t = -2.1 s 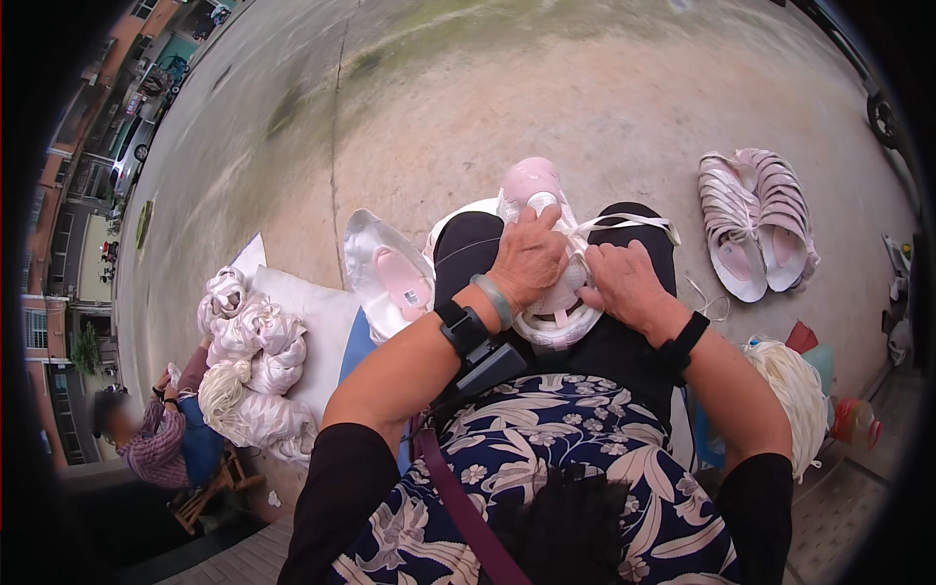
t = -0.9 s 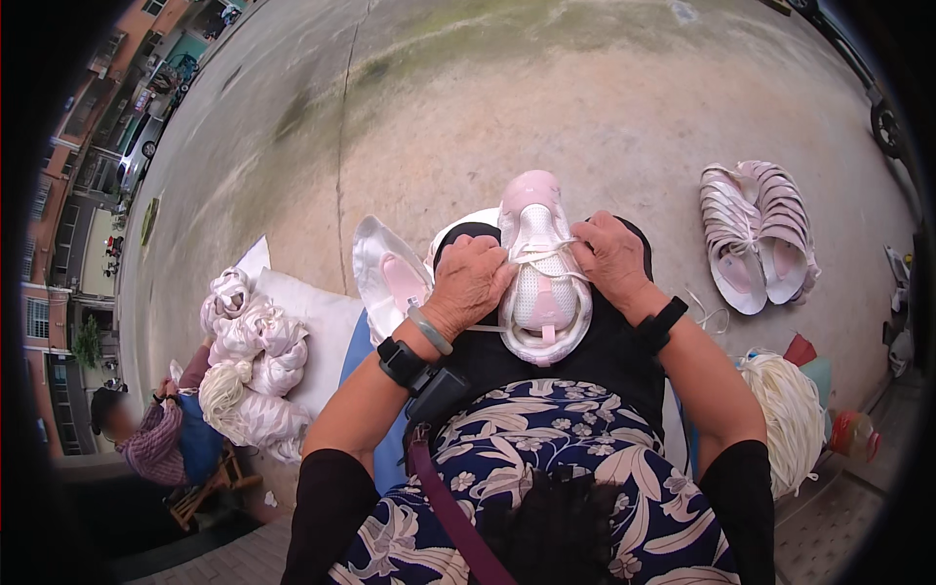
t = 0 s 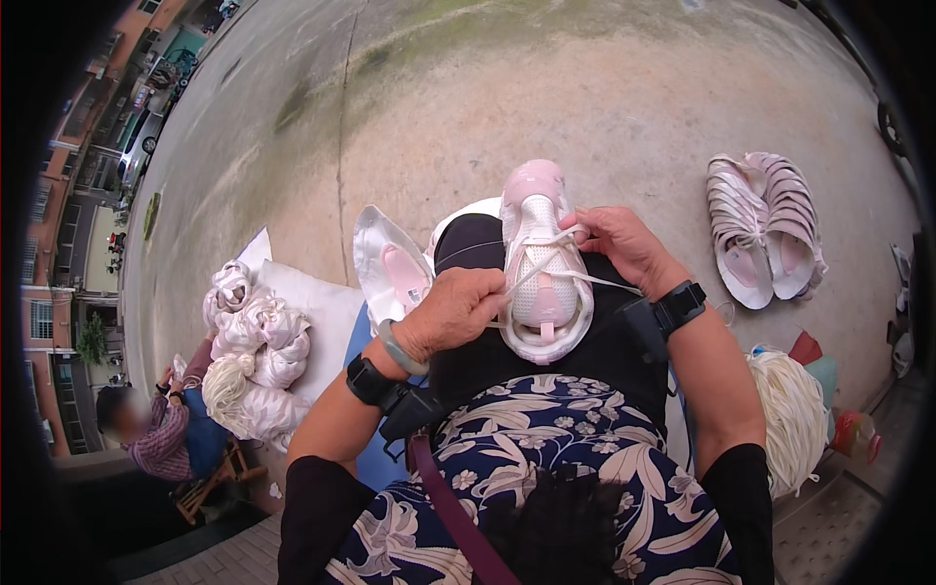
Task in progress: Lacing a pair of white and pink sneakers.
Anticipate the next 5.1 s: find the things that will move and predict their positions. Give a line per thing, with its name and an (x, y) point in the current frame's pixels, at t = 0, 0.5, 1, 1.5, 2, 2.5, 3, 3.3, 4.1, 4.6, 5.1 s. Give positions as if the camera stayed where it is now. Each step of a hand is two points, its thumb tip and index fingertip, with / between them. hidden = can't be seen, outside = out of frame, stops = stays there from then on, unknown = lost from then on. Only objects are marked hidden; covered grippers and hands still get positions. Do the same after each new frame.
white and pink sneaker: (543, 262) (540, 267) (542, 269) (542, 269) (542, 269) (542, 269) (542, 269) (542, 269) (542, 269) (530, 262) (512, 267)
white shoelace: (544, 244) (541, 253) (543, 253) (536, 254) (543, 266) (558, 236) (558, 251) (551, 253) (600, 369) (540, 256) (525, 254)
left hand: (504, 295)/(490, 299) (438, 374)/(429, 376) (311, 329)/(310, 327) (239, 343)/(237, 345) (350, 256)/(349, 242) (555, 238)/(557, 196) (558, 258)/(557, 208) (564, 266)/(561, 195) (588, 397)/(564, 392) (585, 404)/(575, 396) (572, 418)/(568, 409)
right hand: (578, 214)/(564, 225) (579, 236)/(573, 241) (769, 305)/(769, 301) (868, 327)/(870, 323) (679, 310)/(674, 313) (575, 232)/(558, 231) (573, 254)/(559, 248) (578, 266)/(568, 257) (722, 235)/(723, 246) (571, 272)/(591, 278) (554, 249)/(568, 247)

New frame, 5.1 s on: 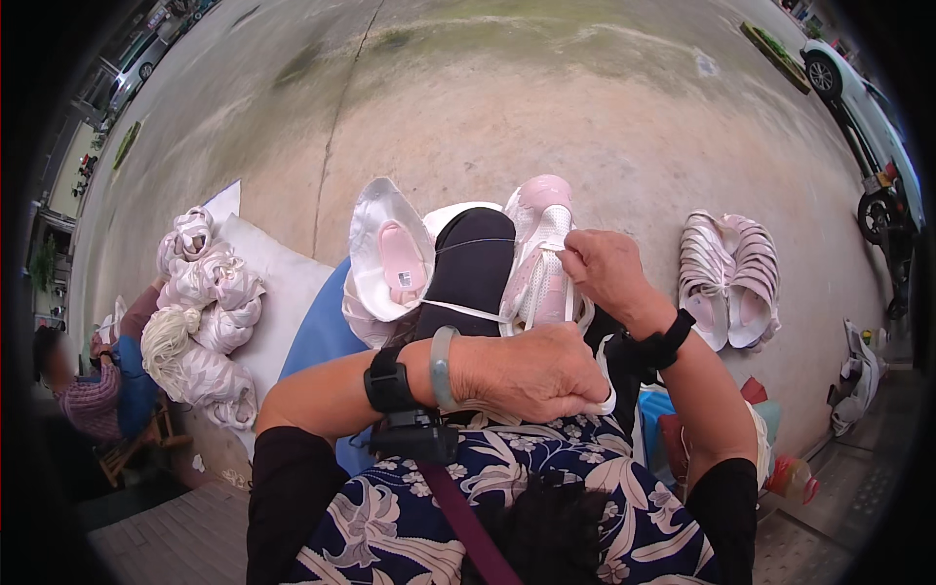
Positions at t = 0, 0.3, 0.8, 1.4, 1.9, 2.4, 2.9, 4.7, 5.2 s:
white shoelace: (547, 253) (529, 290) (528, 275) (533, 272) (540, 255) (549, 260) (550, 281) (554, 252) (564, 251)
left hand: (580, 410)/(575, 402) (578, 413)/(567, 406) (592, 407)/(577, 399) (596, 412)/(583, 404) (586, 415)/(585, 408) (584, 413)/(590, 409) (567, 406)/(576, 398) (579, 418)/(581, 409) (567, 405)/(553, 394)
right hand: (564, 257)/(576, 257) (550, 257)/(547, 255) (548, 246)/(554, 240) (549, 232)/(546, 227) (548, 212)/(548, 209) (543, 229)/(535, 227) (549, 243)/(551, 240) (579, 252)/(573, 243) (585, 253)/(582, 250)

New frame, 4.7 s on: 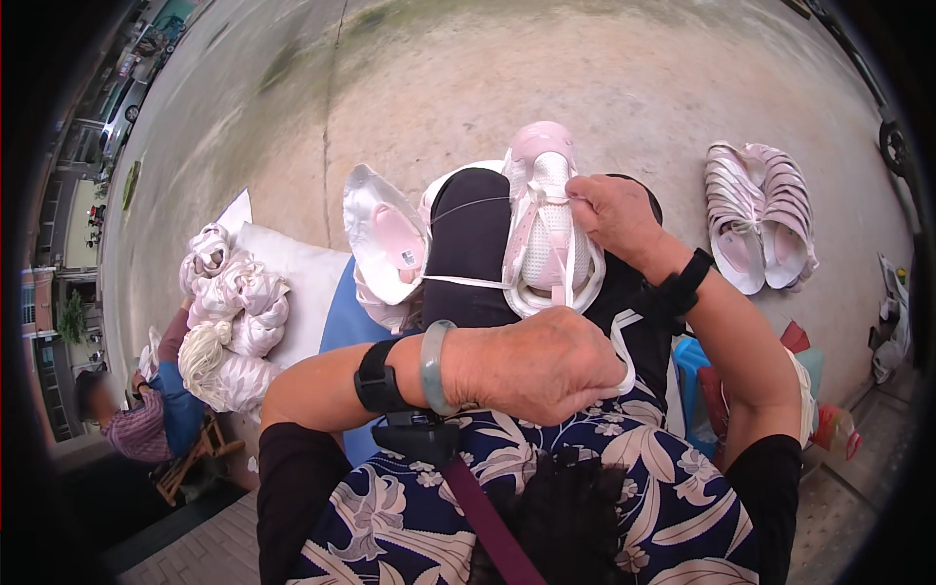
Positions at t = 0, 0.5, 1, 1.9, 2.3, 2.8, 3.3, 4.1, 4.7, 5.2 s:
white and pink sneaker: (548, 222) (551, 221) (550, 221) (550, 229) (550, 229) (537, 210) (583, 213) (552, 224) stops
white shoelace: (548, 208) (559, 205) (560, 207) (552, 223) (554, 223) (564, 216) (569, 220) (558, 214) (551, 213) (544, 218)
left hand: (589, 396)/(590, 387) (572, 385)/(554, 374) (581, 369)/(569, 364) (626, 455)/(644, 445) (648, 464)/(644, 445) (676, 429)/(678, 408) (308, 350)/(337, 358) (516, 235)/(534, 207) (473, 243)/(469, 244) (258, 264)/(256, 270)
right hand: (583, 202)/(576, 194) (590, 202)/(587, 200) (558, 172)/(574, 191) (601, 235)/(600, 236) (610, 236)/(603, 231) (544, 241)/(540, 228) (666, 321)/(682, 327) (601, 243)/(592, 221) (639, 248)/(641, 247) (818, 277)/(817, 274)

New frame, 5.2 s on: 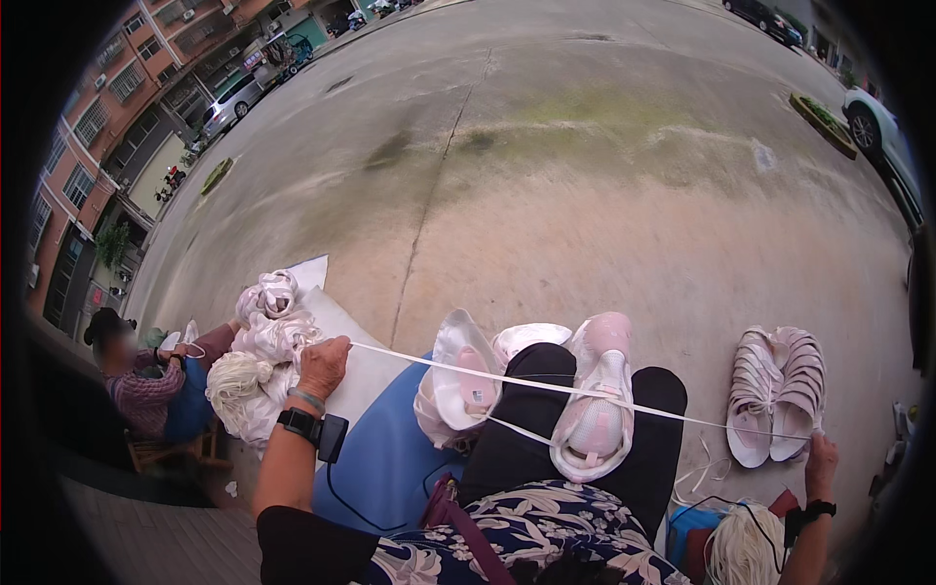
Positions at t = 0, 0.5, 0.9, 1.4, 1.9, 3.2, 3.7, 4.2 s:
left hand: (346, 346)/(342, 349) (353, 316)/(348, 333) (570, 403)/(564, 412) (577, 374)/(574, 377) (574, 390)/(573, 389) (584, 389)/(567, 379) (580, 417)/(577, 377) (574, 402)/(577, 390)
right hand: (813, 446)/(813, 443) (805, 397)/(799, 409) (648, 405)/(644, 408) (639, 391)/(639, 389) (630, 395)/(631, 395) outside (627, 428)/(623, 426) (583, 401)/(591, 397)

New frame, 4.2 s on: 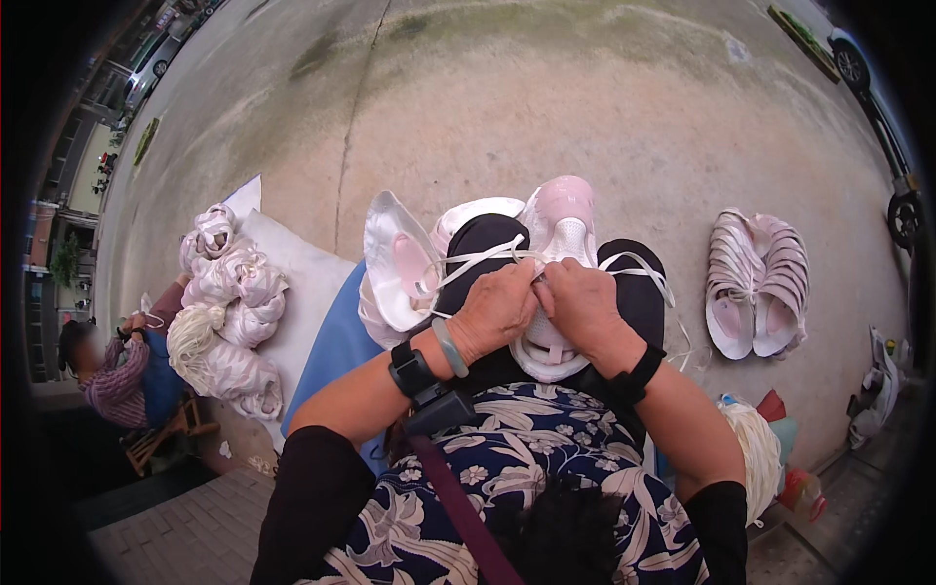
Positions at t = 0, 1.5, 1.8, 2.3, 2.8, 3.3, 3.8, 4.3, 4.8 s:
white shoelace: (538, 265) (565, 274) (568, 271) (565, 272) (569, 276) (589, 290) (589, 284) (593, 275) (589, 274)
left hand: (530, 289)/(533, 274) (523, 242)/(521, 240) (524, 237)/(521, 252) (529, 258)/(519, 261) (543, 279)/(543, 265) (574, 285)/(572, 281) (583, 295)/(573, 287) (577, 283)/(571, 281) (550, 293)/(547, 291)
right hand: (542, 287)/(551, 282) (619, 331)/(624, 305) (608, 324)/(614, 299) (657, 329)/(658, 342) (642, 372)/(656, 370) (586, 317)/(602, 275) (593, 313)/(591, 285) (581, 306)/(591, 305) (590, 302)/(600, 300)

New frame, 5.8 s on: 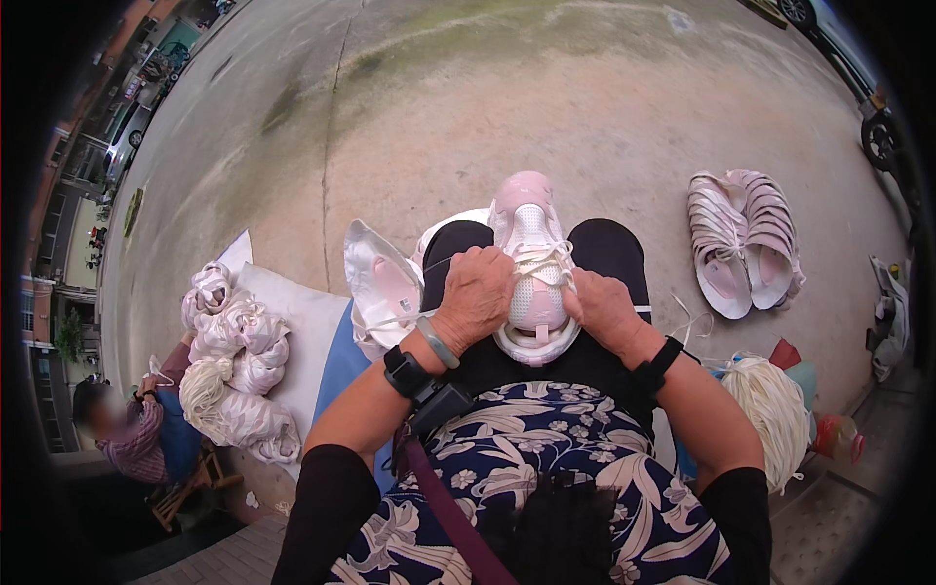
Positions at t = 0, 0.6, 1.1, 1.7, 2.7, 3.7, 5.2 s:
left hand: (514, 280)/(507, 271) (460, 303)/(448, 306) (452, 277)/(440, 283) (412, 305)/(410, 299) (490, 325)/(486, 341) (455, 266)/(451, 281) (491, 263)/(491, 270)
right hand: (563, 291)/(575, 289) (566, 293)/(576, 289) (601, 278)/(606, 276) (646, 304)/(643, 293) (648, 324)/(646, 335) (594, 260)/(591, 265) (567, 272)/(583, 267)

